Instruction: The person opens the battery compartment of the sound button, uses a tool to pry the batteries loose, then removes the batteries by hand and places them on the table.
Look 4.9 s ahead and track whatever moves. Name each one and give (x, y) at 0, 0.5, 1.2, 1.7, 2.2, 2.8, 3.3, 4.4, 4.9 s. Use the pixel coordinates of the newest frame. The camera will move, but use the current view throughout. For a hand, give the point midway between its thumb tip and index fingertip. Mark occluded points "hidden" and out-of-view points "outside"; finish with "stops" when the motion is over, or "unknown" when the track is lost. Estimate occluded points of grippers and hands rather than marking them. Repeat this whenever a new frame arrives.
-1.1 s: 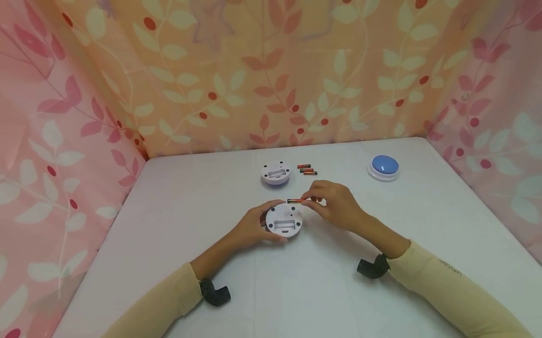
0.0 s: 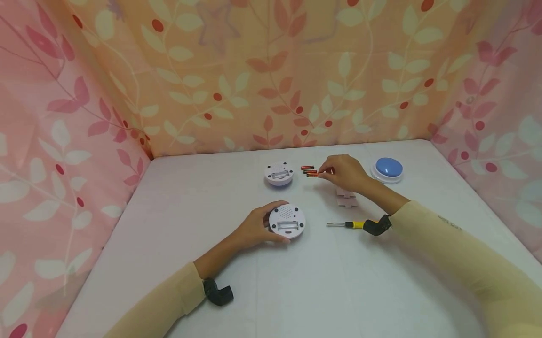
white and pink sound button: (287, 222) (287, 222) (286, 222) (287, 221) (287, 221) (287, 221) (285, 219) (243, 187) (232, 179)
left hand: (287, 221) (287, 222) (287, 222) (288, 221) (288, 221) (288, 222) (287, 219) (243, 188) (231, 179)
right hand: (319, 176) (320, 176) (321, 177) (319, 178) (308, 209) (303, 223) (299, 220) (257, 189) (245, 181)

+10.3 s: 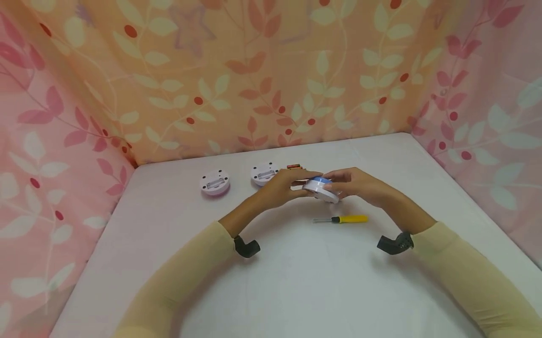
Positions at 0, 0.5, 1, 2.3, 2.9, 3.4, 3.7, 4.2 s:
white and blue sound button: (321, 189) (308, 199) (291, 221) (283, 217) (283, 224) stops
white battery cover: hidden (312, 205) (297, 226) (284, 222) (284, 229) stops
left hand: (317, 187) (303, 192) (293, 209) (279, 217) (281, 224) stops
right hand: (323, 183) (310, 191) (300, 213) (292, 226) (300, 237) (298, 238) (301, 224) (287, 222)

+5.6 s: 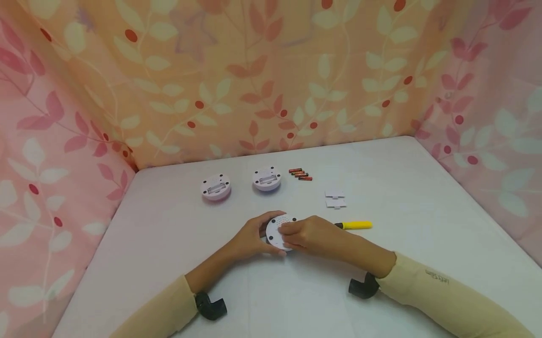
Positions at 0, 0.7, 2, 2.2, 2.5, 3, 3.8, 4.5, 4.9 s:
white battery cover: hidden hidden (280, 236) (281, 235) (281, 233) (284, 227) (323, 193) (335, 201) (334, 211)
right hand: (283, 245) (282, 245) (286, 239) (288, 240) (289, 239) (291, 235) (330, 196) (346, 210) (342, 219)

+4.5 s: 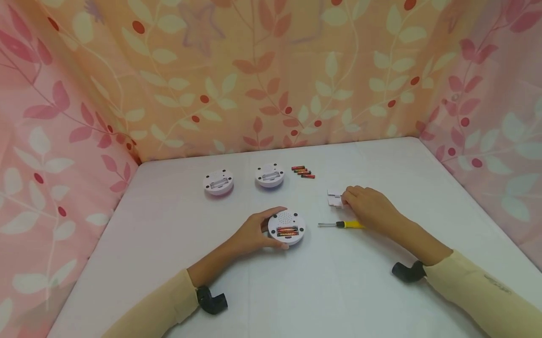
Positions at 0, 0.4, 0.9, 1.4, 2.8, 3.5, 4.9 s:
white battery cover: (338, 200) (336, 210) (337, 212) (336, 213) (336, 213) hidden hidden
yellow-handled screwdriver: (346, 224) (346, 224) (346, 224) (346, 224) (314, 205) (314, 211) (314, 212)
right hand: (348, 210) (344, 218) (343, 222) (351, 230) (314, 208) (312, 218) (312, 216)

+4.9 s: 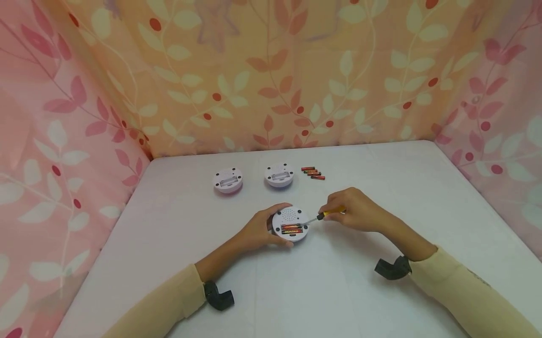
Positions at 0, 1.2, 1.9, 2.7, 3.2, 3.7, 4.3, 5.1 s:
right hand: (322, 218) (324, 217) (326, 216) (318, 228) (313, 228) (314, 226) (318, 226) (324, 226)

